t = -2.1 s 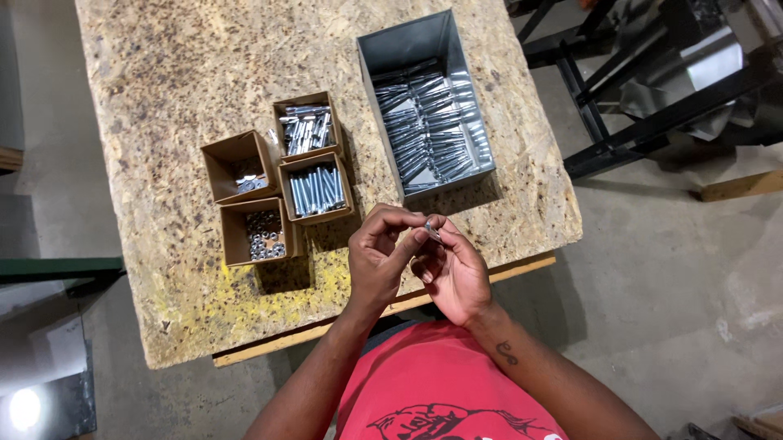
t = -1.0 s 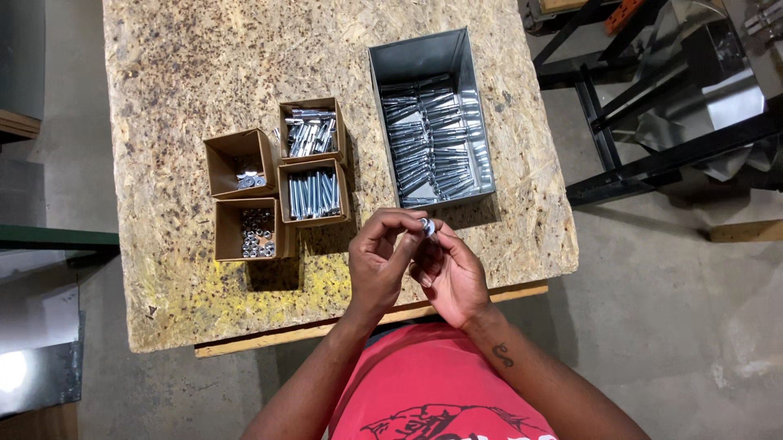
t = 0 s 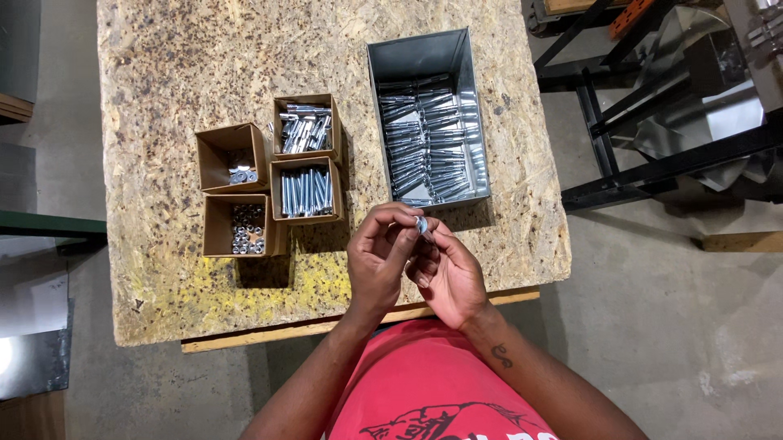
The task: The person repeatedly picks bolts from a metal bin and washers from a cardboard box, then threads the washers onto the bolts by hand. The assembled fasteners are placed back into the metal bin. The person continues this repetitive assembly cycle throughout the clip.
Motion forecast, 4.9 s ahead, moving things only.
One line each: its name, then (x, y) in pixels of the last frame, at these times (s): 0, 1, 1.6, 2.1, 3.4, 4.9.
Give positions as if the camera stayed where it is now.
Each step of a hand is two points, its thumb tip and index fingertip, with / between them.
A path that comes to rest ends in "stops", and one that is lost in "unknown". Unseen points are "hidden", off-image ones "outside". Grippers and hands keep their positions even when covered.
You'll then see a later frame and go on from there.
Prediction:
steel anchor bolt with washer and nut: (425, 229) (409, 235) (399, 233) (409, 233) (394, 271) (402, 126)
left hand: (416, 226)/(412, 223) (397, 229)/(387, 206) (373, 220)/(400, 217) (391, 222)/(407, 219) (396, 275)/(396, 257) (321, 194)/(309, 174)
right hand: (435, 235)/(425, 227) (420, 241)/(409, 216) (417, 245)/(404, 218) (422, 242)/(412, 214) (406, 261)/(396, 270) (385, 132)/(386, 126)

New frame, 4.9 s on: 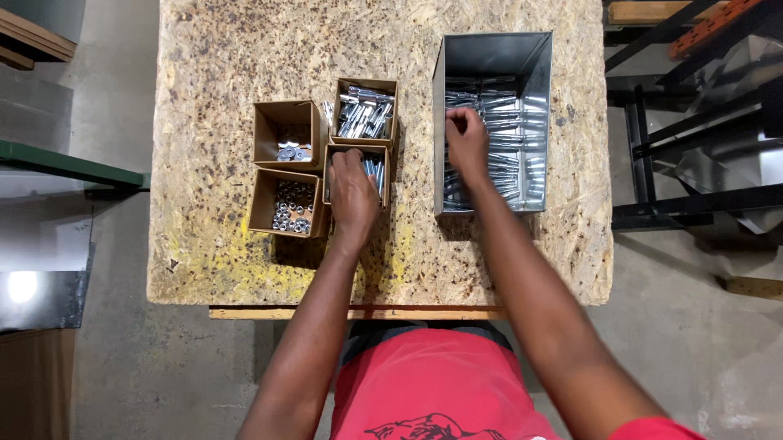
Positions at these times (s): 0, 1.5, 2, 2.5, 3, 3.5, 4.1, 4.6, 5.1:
threaded steel bolt: hidden (413, 206) (416, 238) (421, 242) (415, 210) (386, 213) (399, 241) (407, 241) (414, 232)
slotted metal sleeve: hidden hidden hidden hidden (360, 164) (381, 207) (400, 243) (408, 242) (415, 234)
left hand: (370, 178)/(361, 156) (359, 120)/(355, 101) (354, 110)/(354, 108) (346, 102)/(348, 101) (335, 154)/(346, 148) (378, 212)/(383, 196) (307, 131)/(311, 134) (308, 134)/(312, 138) (283, 119)/(290, 119)
right hand: (444, 124)/(447, 118) (408, 217)/(398, 212) (413, 251)/(401, 247) (423, 257)/(408, 246) (409, 214)/(405, 197) (397, 216)/(384, 205) (406, 243)/(398, 240) (412, 243)/(405, 241) (421, 236)/(412, 233)

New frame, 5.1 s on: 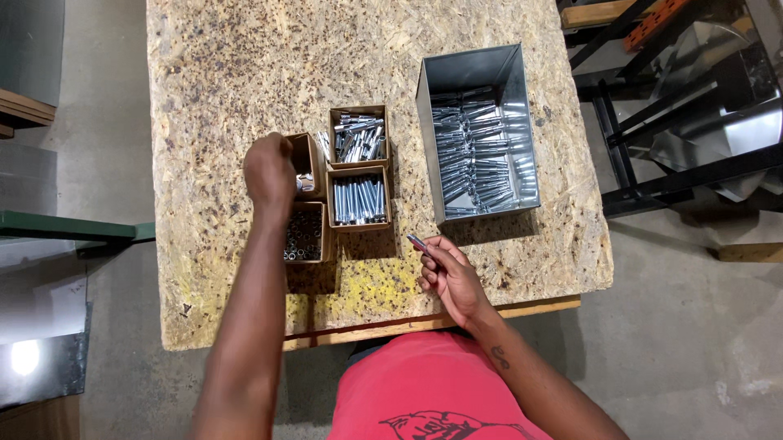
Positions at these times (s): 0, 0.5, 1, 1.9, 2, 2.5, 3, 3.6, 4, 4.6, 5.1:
threaded steel bolt: (422, 246) (413, 246) (408, 255) (422, 261) (422, 262) (417, 263) (413, 280) (410, 292) (406, 301) (413, 302) (429, 295)
slotted metal sleeve: (423, 247) (414, 247) (408, 259) (423, 266) (422, 267) (419, 265) (416, 275) (411, 285) (409, 293) (415, 295) (428, 295)
flat steel washer: hidden (401, 237) (406, 248) (420, 252) (420, 254) (411, 257) (404, 272) (402, 281) (399, 288) (405, 288) (412, 288)
small hex nut: hidden hidden hidden hidden hidden (364, 235) (397, 280) (393, 295) (390, 304) (399, 300) (411, 293)
left hand: (281, 155)/(288, 154) (400, 235)/(399, 227) (336, 213)/(339, 212) (304, 231)/(305, 230) (304, 229)/(307, 231) (360, 243)/(359, 232) (396, 284)/(396, 274) (393, 296)/(384, 290) (386, 310)/(397, 294) (400, 304)/(401, 292) (412, 294)/(414, 287)
right hand: (429, 248)/(419, 246) (417, 246)/(409, 239) (418, 255)/(409, 246) (432, 262)/(423, 253) (432, 263)/(423, 254) (427, 265)/(416, 256) (424, 279)/(412, 271) (420, 287)/(412, 280) (421, 297)/(410, 289) (426, 303)/(418, 293) (427, 299)/(424, 301)

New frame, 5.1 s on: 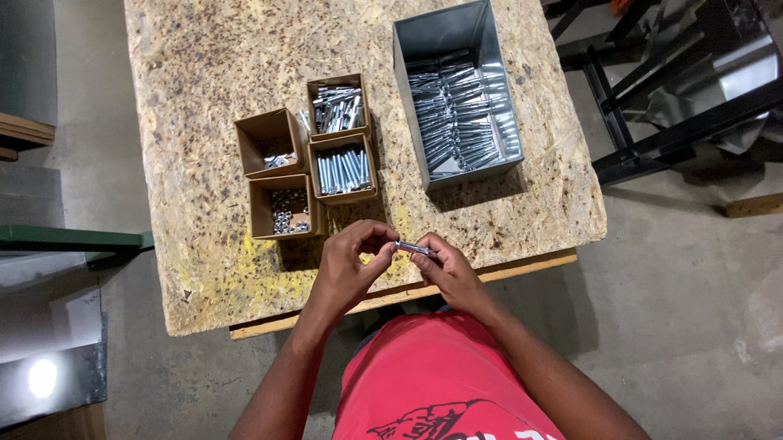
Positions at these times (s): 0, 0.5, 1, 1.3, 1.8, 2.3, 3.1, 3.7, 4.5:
threaded steel bolt: (415, 248) (432, 227) (451, 121) (440, 104) (429, 92) hidden hidden hidden hidden
slotted metal sleeve: (414, 248) (429, 227) (451, 121) hidden hidden hidden hidden hidden hidden
flat steel washer: (398, 243) (409, 223) (444, 114) hidden hidden hidden hidden hidden hidden
small hex nut: (394, 243) (406, 223) hidden hidden hidden hidden hidden hidden hidden
threaded steel bolt: hidden hidden hidden hidden hidden hidden (385, 143) (422, 161) (388, 155)
left hand: (394, 244)/(396, 238) (408, 223)/(409, 215) (356, 184)/(356, 178) (357, 178)/(343, 172) (346, 176)/(340, 164) (352, 179)/(339, 161) (391, 154)/(385, 146) (333, 112)/(325, 110) (340, 122)/(341, 113)
right hand: (415, 256)/(413, 260) (432, 235)/(431, 229) (461, 135)/(458, 136) (431, 112)/(432, 107) (425, 97)/(423, 92) (417, 133)/(415, 124) (399, 171)/(393, 149) (422, 164)/(404, 165) (396, 166)/(388, 150)

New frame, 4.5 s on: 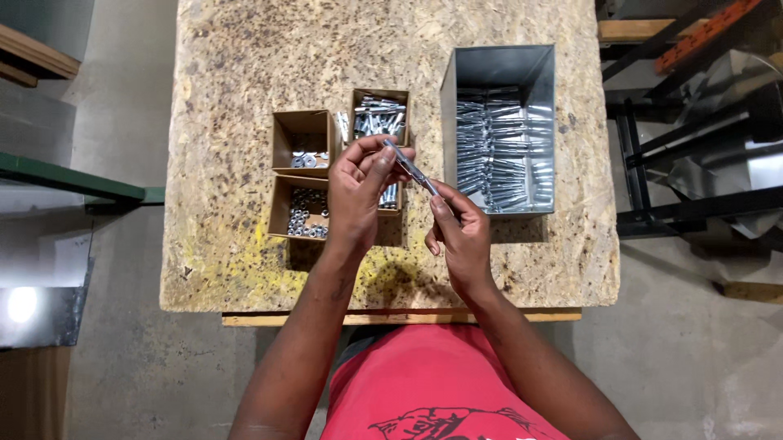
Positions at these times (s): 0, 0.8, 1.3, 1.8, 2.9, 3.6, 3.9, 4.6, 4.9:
threaded steel bolt: (428, 187) (403, 199) (422, 215) (414, 230) (395, 236) (394, 264) (394, 269) (398, 276) (402, 278)
slotted metal sleeve: (403, 160) (405, 203) (422, 218) (415, 232) (396, 239) (395, 268) (395, 273) (399, 281) (402, 283)
flat steel washer: hidden hidden hidden hidden (368, 214) (392, 252) (392, 257) (399, 265) (402, 265)
left hand: (393, 150)/(394, 138) (352, 164)/(357, 159) (311, 148)/(313, 152) (310, 145)/(311, 150) (366, 202)/(363, 181) (366, 233)/(371, 228) (328, 208)/(328, 195) (327, 189)/(327, 201) (328, 196)/(332, 199)
right hand: (435, 200)/(429, 181) (410, 204)/(403, 194) (427, 220)/(421, 213) (419, 234)/(410, 224) (399, 240)/(393, 230) (400, 263)/(394, 247) (400, 270)/(394, 256) (406, 277)/(399, 266) (409, 278)/(402, 269)

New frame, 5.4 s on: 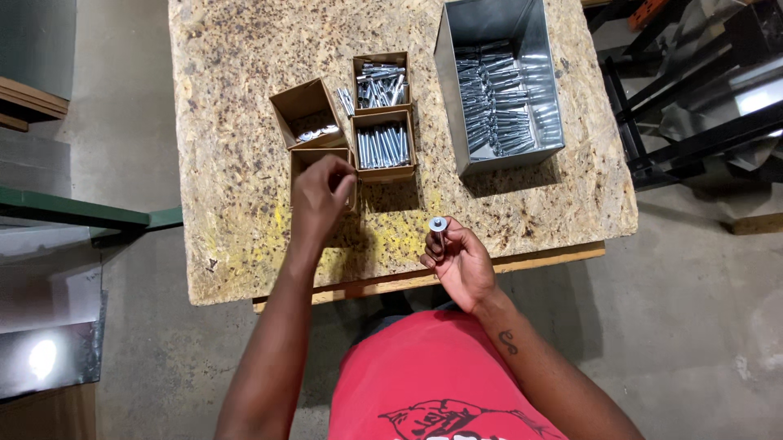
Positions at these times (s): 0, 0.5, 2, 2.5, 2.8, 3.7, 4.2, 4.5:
threaded steel bolt: (439, 236) (447, 235) (493, 184) hidden hidden (506, 171) (496, 177) (489, 180)
flat steel washer: (438, 224) (441, 232) (481, 186) hidden hidden (502, 166) (493, 172) (485, 175)
small hex nut: (354, 174) (438, 230) hidden hidden hidden hidden hidden hidden
left hand: (350, 179)/(350, 174) (435, 238)/(434, 229) (491, 181)/(502, 177) (511, 172)/(529, 160) (513, 169)/(511, 163) (517, 149)/(493, 143) (515, 156)/(488, 147) (509, 162)/(491, 159)
right hand: (446, 235)/(438, 228) (454, 236)/(447, 230) (491, 191)/(486, 189) (496, 187)/(484, 183) (490, 191)/(478, 180) (493, 181)/(489, 175) (493, 185)/(479, 178) (488, 189)/(478, 185)

